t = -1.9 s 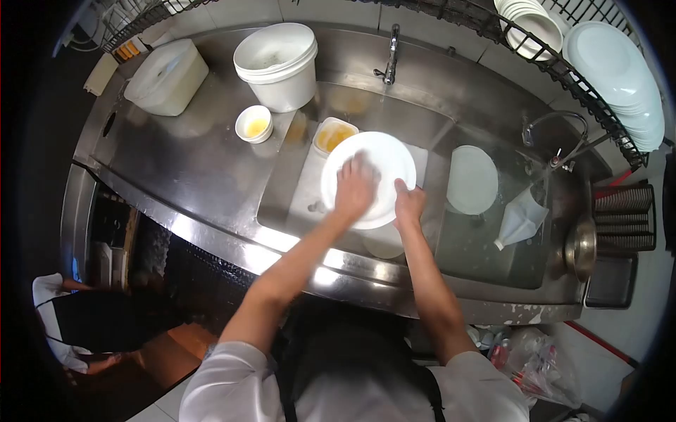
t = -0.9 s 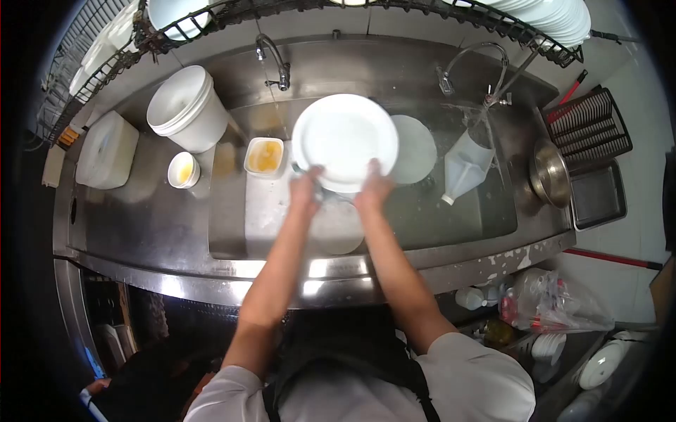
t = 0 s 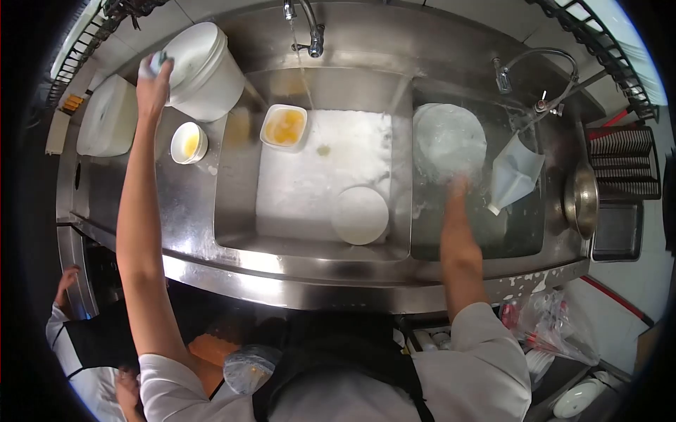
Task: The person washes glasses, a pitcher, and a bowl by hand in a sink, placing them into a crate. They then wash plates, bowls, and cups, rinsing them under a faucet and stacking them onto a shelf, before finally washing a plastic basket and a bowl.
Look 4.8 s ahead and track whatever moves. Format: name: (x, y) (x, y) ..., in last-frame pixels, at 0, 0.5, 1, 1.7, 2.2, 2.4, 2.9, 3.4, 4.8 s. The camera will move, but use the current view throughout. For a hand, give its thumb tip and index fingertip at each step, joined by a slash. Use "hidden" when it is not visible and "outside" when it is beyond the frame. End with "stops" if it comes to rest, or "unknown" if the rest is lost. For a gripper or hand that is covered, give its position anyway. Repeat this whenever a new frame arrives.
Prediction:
large white plate: hidden hidden hidden (354, 148) (340, 136) (356, 134) (336, 186) (351, 172) (444, 145)
blue-green sponge: (158, 63) (187, 68) (181, 68) (181, 52) (166, 45) (161, 66) (340, 149) (316, 188) (401, 186)
left hand: (170, 62)/(159, 58) (192, 65)/(191, 70) (182, 67)/(182, 69) (188, 57)/(179, 54) (173, 49)/(162, 52) (166, 56)/(156, 59) (349, 169)/(341, 159) (336, 189)/(332, 174) (390, 174)/(406, 170)
right hand: (463, 168)/(461, 164) (464, 170)/(459, 170) (463, 172)/(459, 175) (364, 143)/(369, 144) (350, 149)/(352, 149) (366, 147)/(368, 148) (368, 179)/(367, 195) (376, 167)/(370, 180) (459, 178)/(452, 169)

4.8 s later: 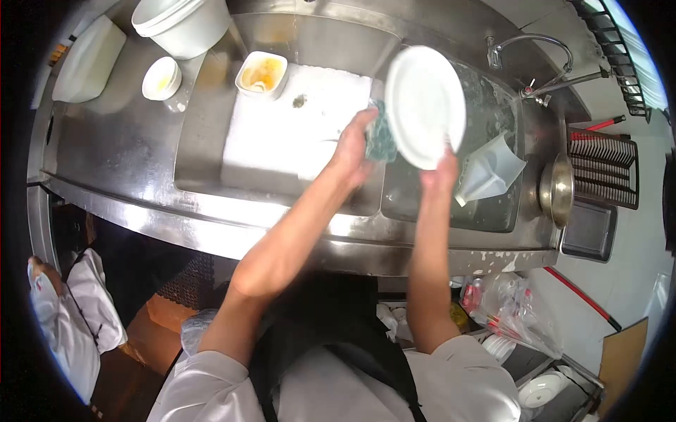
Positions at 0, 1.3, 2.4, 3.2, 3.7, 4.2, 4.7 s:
blue-green sponge: (379, 133) hidden outside outside outside stops
steel bowl: (557, 191) (557, 191) (557, 191) (557, 191) (557, 191) (577, 186) (153, 102)
left hand: (371, 112)/(388, 113) (148, 4)/outside outside (190, 9)/(197, 8) outside (211, 145)/(211, 132) (178, 170)/(177, 154)
right hand: (440, 136)/(433, 128) (421, 95)/(425, 90) (174, 73)/(185, 73) (396, 163)/(396, 163) (544, 217)/(540, 210) (558, 212)/(556, 216) (191, 117)/(194, 104)

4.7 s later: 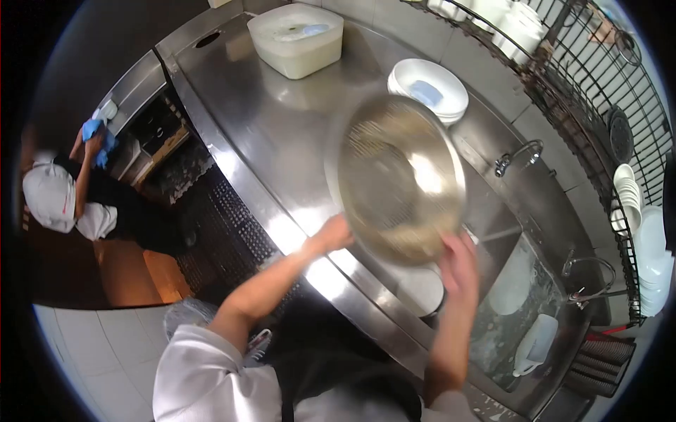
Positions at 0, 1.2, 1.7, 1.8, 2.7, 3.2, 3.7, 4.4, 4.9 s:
blue-green sponge: (426, 93) (429, 95) (431, 93) (433, 100) (427, 219) (475, 239) (423, 242) (457, 258) (510, 332)
steel bowl: (399, 179) (353, 74) stops
large white bowl: (420, 291) (404, 285) (427, 256) (450, 247) (431, 248) (444, 265) (461, 245) (491, 261) (509, 334)
left hand: (359, 230)/(366, 218) (435, 112)/(429, 96) (432, 104)/(431, 97) (436, 115)/(436, 113) (422, 243)/(428, 238) (460, 247)/(472, 238) (433, 244)/(431, 236) (475, 255)/(466, 238) (516, 323)/(513, 323)
right hand: (448, 236)/(445, 224) (421, 295)/(422, 294) (443, 268)/(449, 250) (458, 272)/(471, 250) (441, 267)/(452, 264) (463, 287)/(468, 270) (474, 276)/(489, 264) (485, 290)/(494, 282) (503, 341)/(502, 337)

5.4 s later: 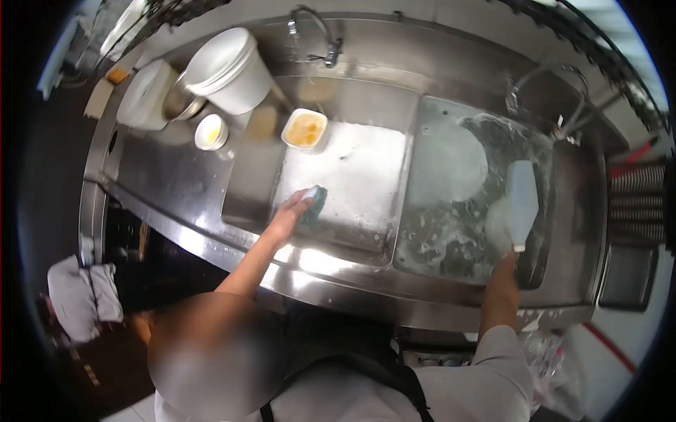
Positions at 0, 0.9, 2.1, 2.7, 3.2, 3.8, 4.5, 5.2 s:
blue-green sponge: (312, 205) (175, 96) (229, 67) (220, 56) (230, 52) (214, 52) (274, 129) (300, 160)
small white bowl: (210, 132) (210, 132) (339, 189) (317, 182) (317, 182) (333, 158) (344, 157) (312, 172)
small white bowl: hidden (197, 143) (333, 193) (313, 185) stops
left hand: (309, 200)/(315, 195) (177, 98)/(174, 91) (224, 80)/(235, 66) (219, 62)/(219, 47) (225, 66)/(227, 60) (217, 61)/(214, 51) (275, 145)/(273, 130) (304, 169)/(299, 158)
right hand: (498, 229)/(503, 229) (498, 212)/(495, 208) (351, 191)/(354, 190) (303, 61)/(321, 54) (341, 168)/(346, 156) (345, 162)/(346, 164) (342, 159)/(343, 159) (319, 177)/(323, 159)

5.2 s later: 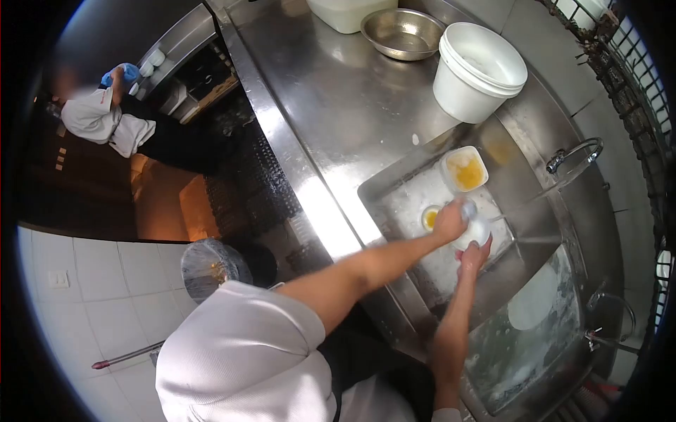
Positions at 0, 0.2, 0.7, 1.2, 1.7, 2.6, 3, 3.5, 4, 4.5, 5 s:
blue-green sponge: (468, 210) (467, 224) (463, 212) (403, 165) (382, 140) (466, 215) (458, 210) (463, 210) (477, 181) (479, 64) (479, 64)
small white bowl: (473, 234) (453, 239) (447, 230) (431, 138) (405, 95) (405, 95) (405, 95) (405, 95) (405, 95) (405, 95) (417, 122)
small white bowl: (432, 218) (432, 218) (432, 218) (432, 218) (434, 220) (468, 224) (475, 227) (466, 224) (493, 207) (527, 288) (497, 335)
left hand: (465, 221)/(467, 207) (462, 219)/(470, 207) (453, 210)/(468, 201) (405, 148)/(416, 154) (386, 149)/(383, 127) (464, 221)/(463, 217) (466, 219)/(466, 209) (462, 212)/(470, 203) (481, 184)/(484, 182) (403, 67)/(386, 70) (413, 123)/(415, 124)
right hand: (473, 241)/(483, 228) (458, 251)/(454, 241) (454, 234)/(454, 224) (434, 147)/(431, 151) (440, 214)/(450, 217) (472, 224)/(466, 224) (471, 240)/(480, 228) (476, 223)/(476, 221) (483, 215)/(478, 212) (513, 289)/(522, 285) (491, 338)/(497, 341)

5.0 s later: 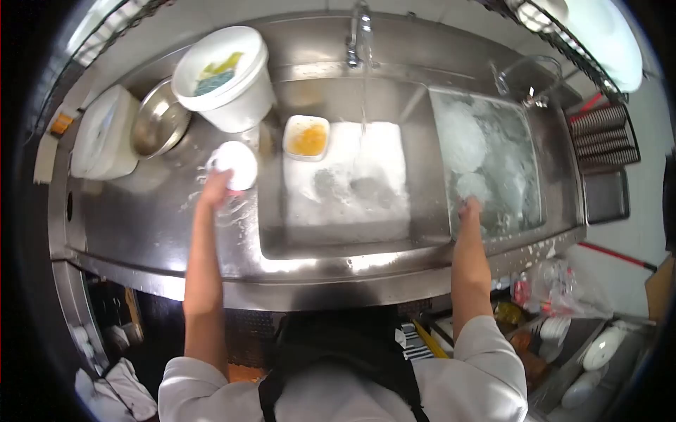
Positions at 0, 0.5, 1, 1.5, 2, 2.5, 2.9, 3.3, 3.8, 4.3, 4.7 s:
small white bowl: (235, 166) (371, 139) (396, 156) (379, 170) outside outside outside outside outside hidden hidden
small white bowl: (471, 189) (463, 121) (457, 162) (564, 94) outside outside outside hidden hidden hidden hidden
small white saucer: hidden hidden hidden hidden hidden hidden hidden hidden (175, 53) (350, 130) (420, 129)
small white saucer: hidden hidden hidden hidden hidden hidden hidden hidden (177, 56) (350, 133) (364, 132)
left hand: (232, 172)/(236, 168) (358, 138)/(354, 142) (384, 152)/(388, 140) (367, 163)/(373, 146) unknown
right hand: (470, 197)/(476, 192) (468, 140)/(481, 129) (460, 174)/(467, 166) (555, 112)/(586, 81) unknown

